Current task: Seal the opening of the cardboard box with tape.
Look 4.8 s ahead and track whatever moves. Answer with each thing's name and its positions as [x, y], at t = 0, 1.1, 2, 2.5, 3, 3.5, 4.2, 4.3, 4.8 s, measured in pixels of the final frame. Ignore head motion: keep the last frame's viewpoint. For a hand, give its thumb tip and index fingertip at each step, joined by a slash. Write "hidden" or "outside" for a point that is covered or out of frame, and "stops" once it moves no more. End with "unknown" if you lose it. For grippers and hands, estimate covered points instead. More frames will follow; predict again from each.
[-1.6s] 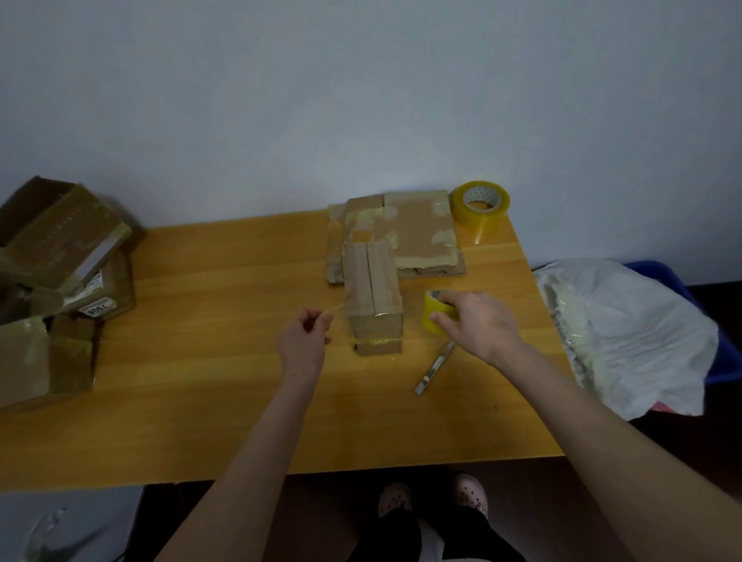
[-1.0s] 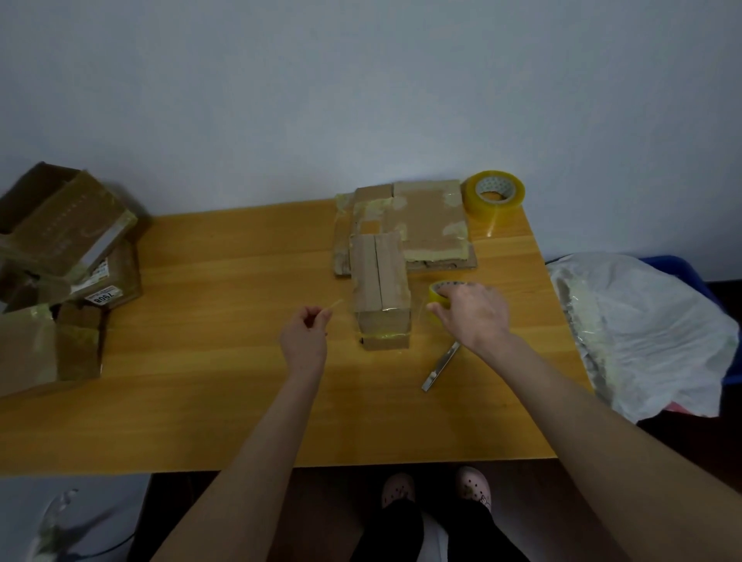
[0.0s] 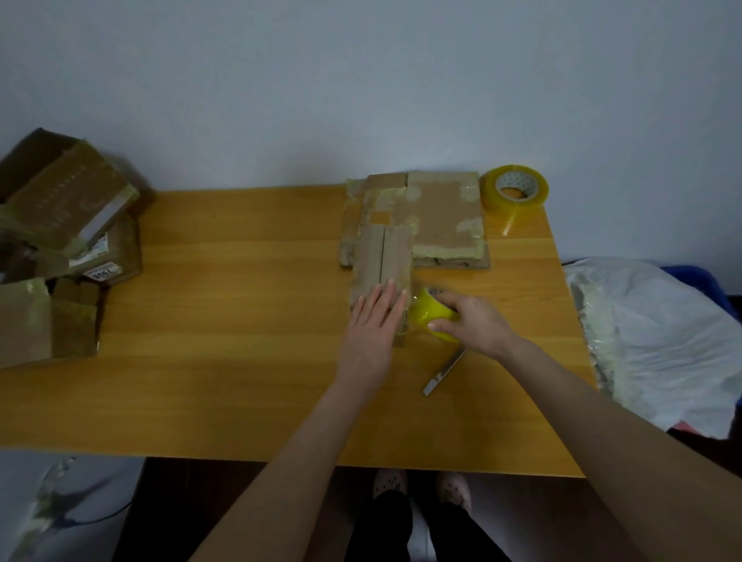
small narrow cardboard box: [381, 278] [400, 293] [406, 289] [406, 289] [390, 286] [400, 286] stops
thin yellow tape roll: [435, 313] [494, 324] [489, 308] [489, 326] [465, 331] [469, 322] [462, 323] [470, 321] [496, 328]
silver utility knife: [444, 372] [444, 372] [444, 374] [422, 312] [398, 308] [420, 317] [425, 327] [426, 329] [430, 361]
left hand: [373, 328]/[398, 294] [391, 342]/[418, 297] [434, 380]/[428, 375] [414, 320]/[413, 309] [368, 313]/[384, 295] [405, 332]/[407, 298] [402, 341]/[415, 311] [401, 338]/[414, 312] [408, 365]/[413, 353]
right hand: [424, 324]/[431, 301] [464, 313]/[459, 294] [462, 289]/[464, 291] [463, 306]/[464, 309] [434, 311]/[439, 314] [442, 299]/[444, 303] [439, 296]/[441, 305] [443, 292]/[445, 301] [479, 290]/[481, 297]

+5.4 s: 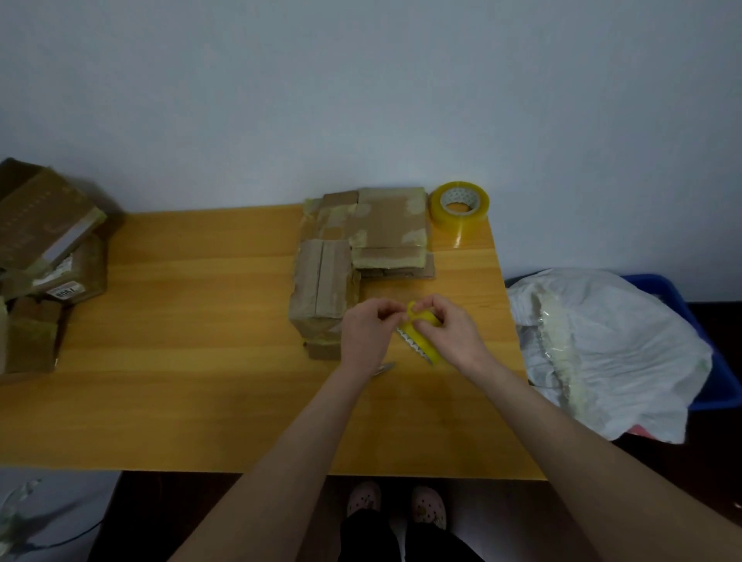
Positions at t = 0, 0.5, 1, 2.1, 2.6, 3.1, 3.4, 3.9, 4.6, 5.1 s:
small narrow cardboard box: [323, 295] [323, 295] [317, 291] [322, 297] [326, 299] [291, 292] [293, 290] [301, 285] [326, 291] [329, 297]
thin yellow tape roll: [422, 336] [436, 342] [442, 387] stops
left hand: [405, 311]/[402, 309] [394, 329]/[389, 334] [294, 312]/[289, 290] [305, 322]/[305, 316] [315, 315]/[308, 303] [299, 329]/[254, 286] [259, 324]/[273, 253] [300, 300]/[263, 268] [337, 332]/[315, 272] [323, 341]/[310, 274]
right hand: [412, 319]/[413, 312] [420, 349]/[405, 333] [326, 330]/[340, 293] [335, 320]/[347, 296] [344, 319]/[358, 313] [305, 319]/[301, 317] [315, 319]/[316, 233] [304, 309]/[335, 302] [340, 290]/[355, 306] [353, 337]/[360, 318]

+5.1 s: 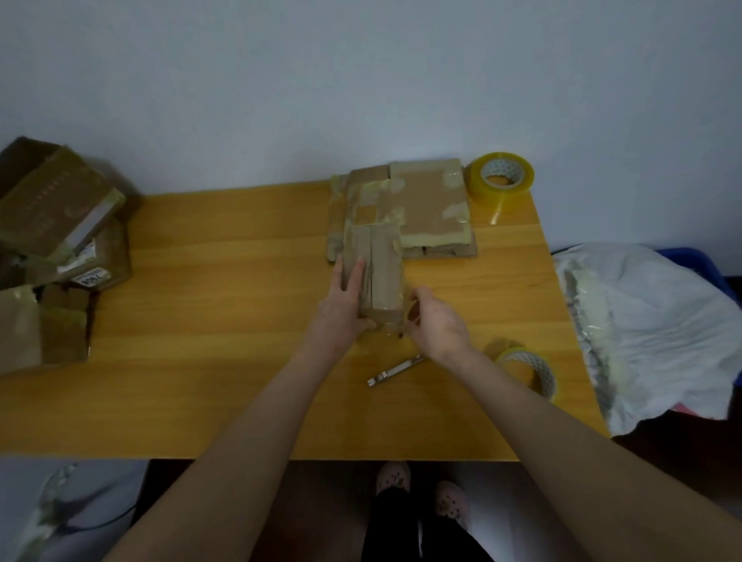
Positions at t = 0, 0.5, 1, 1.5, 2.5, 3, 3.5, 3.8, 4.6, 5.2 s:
small narrow cardboard box: [376, 278] [382, 276] [380, 281] [380, 281] [380, 281] [380, 281] [380, 281] [380, 281] [388, 268] [387, 267]
thin yellow tape roll: [525, 375] [528, 364] [480, 275] [511, 295] [471, 337] [456, 312] [428, 300] [420, 304] [455, 313] [469, 311]
left hand: [373, 324]/[358, 255] [387, 321]/[360, 261] [437, 248]/[428, 217] [387, 256]/[391, 269] [318, 312]/[323, 322] [319, 306]/[323, 311] [338, 290]/[340, 292] [325, 289]/[333, 282] [372, 312]/[399, 287] [371, 305]/[396, 280]
right hand: [405, 320]/[410, 300] [494, 367]/[511, 358] [476, 288]/[466, 261] [470, 285]/[500, 299] [451, 320]/[443, 304] [438, 293]/[436, 284] [413, 286]/[416, 276] [405, 290]/[408, 280] [445, 313]/[447, 290] [453, 298]/[453, 288]

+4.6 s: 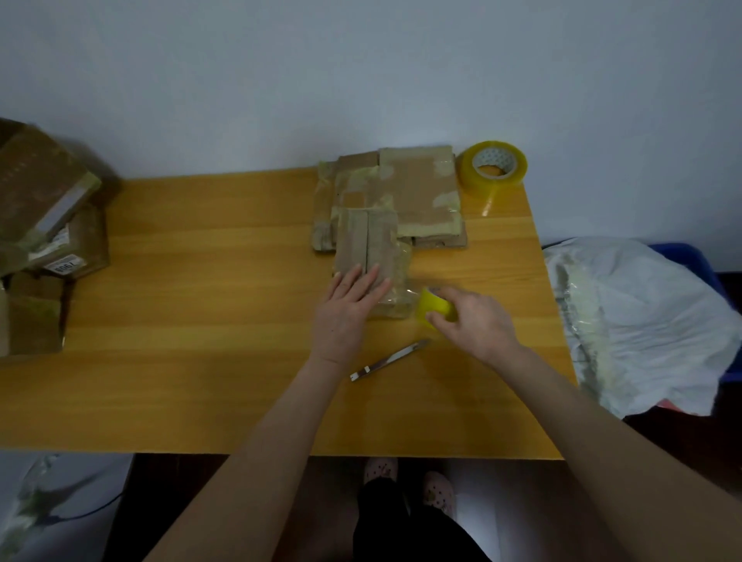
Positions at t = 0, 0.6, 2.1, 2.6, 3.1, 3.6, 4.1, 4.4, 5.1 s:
small narrow cardboard box: [371, 261] [369, 260] [374, 264] [374, 264] [374, 264] [374, 264] [374, 264] [371, 257] [353, 256]
thin yellow tape roll: [438, 308] [450, 307] [442, 309] [444, 308] [440, 308] [442, 319] [444, 329] [443, 323] [483, 318]
silver utility knife: [388, 360] [388, 360] [409, 312] [406, 308] [410, 307] [400, 314] [385, 358] [364, 356] [364, 356]
left hand: [354, 305]/[383, 280] [352, 299]/[378, 273] [392, 328]/[400, 299] [389, 317]/[397, 292] [389, 315]/[401, 297] [381, 319]/[394, 306] [361, 357]/[371, 341] [380, 298]/[412, 264] [344, 290]/[373, 267]
right hand: [428, 309]/[432, 284] [437, 293]/[438, 283] [435, 285]/[430, 291] [439, 285]/[435, 295] [433, 283]/[431, 292] [432, 275]/[430, 284] [434, 293]/[437, 298] [435, 298]/[434, 298] [479, 301]/[478, 304]

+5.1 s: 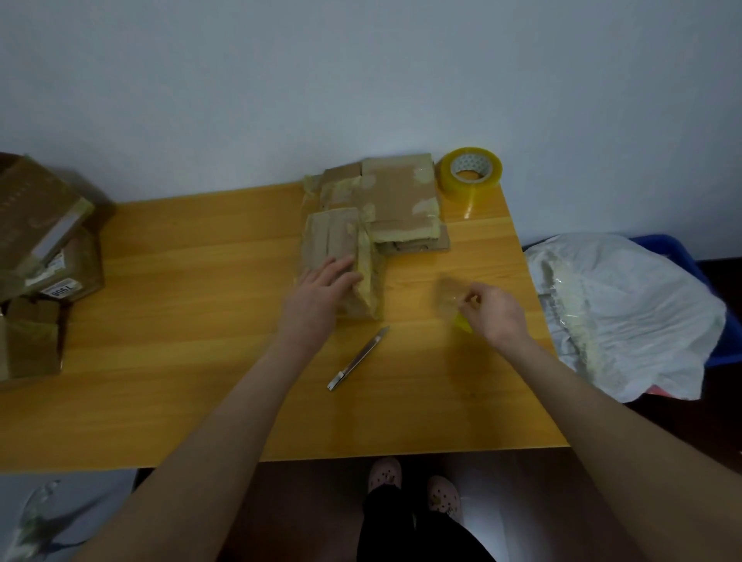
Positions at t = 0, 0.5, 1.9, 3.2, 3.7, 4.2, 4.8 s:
thin yellow tape roll: [468, 315] [447, 320] [466, 376] stops
left hand: [330, 295]/[357, 271] [437, 295]/[434, 279] [326, 295]/[309, 265] [311, 291]/[314, 271] [323, 278]/[311, 255] [335, 302]/[315, 264] [324, 274]/[331, 282]
right hand: [461, 299]/[461, 302] [444, 295]/[442, 288] [349, 307]/[366, 266] [372, 287]/[379, 289] [362, 283]/[379, 245] [350, 310]/[364, 260] [355, 270]/[372, 258]

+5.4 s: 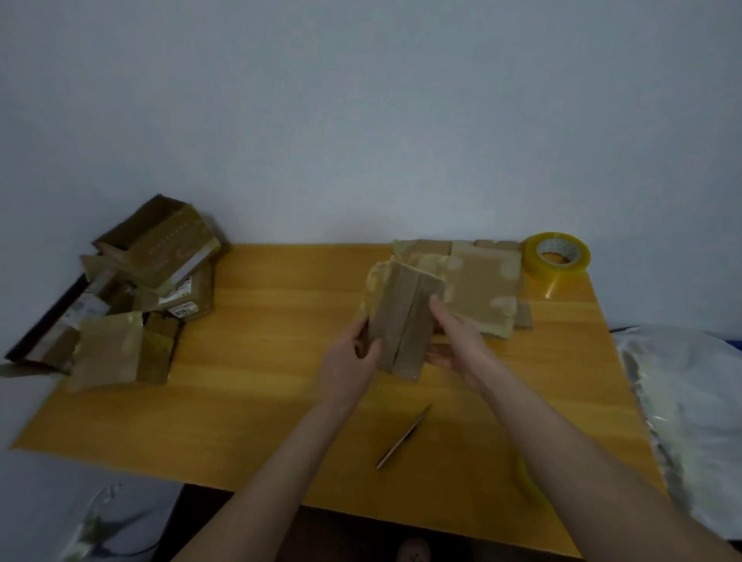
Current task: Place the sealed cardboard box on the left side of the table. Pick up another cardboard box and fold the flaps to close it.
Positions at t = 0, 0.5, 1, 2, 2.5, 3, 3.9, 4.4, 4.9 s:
small narrow cardboard box: [402, 319] [301, 269] [252, 256] stops
wider cardboard box with tape patches: [464, 286] [464, 286] [464, 286] [468, 288] [454, 285] [448, 292] [494, 312] [509, 332] [497, 338]
left hand: [378, 336]/[364, 309] [290, 302]/[269, 270] [217, 277]/[220, 260] [352, 284]/[352, 260] [461, 323]/[460, 293] [486, 330]/[479, 306] [518, 315]/[447, 283] [521, 352]/[477, 291] [494, 332]/[466, 308]
right hand: [427, 296]/[424, 313] [304, 280]/[319, 281] [243, 276]/[264, 266] [386, 285]/[391, 267] [506, 314]/[506, 294] [500, 285]/[524, 290] [563, 333]/[565, 302] [570, 354]/[602, 301] [563, 348]/[555, 327]

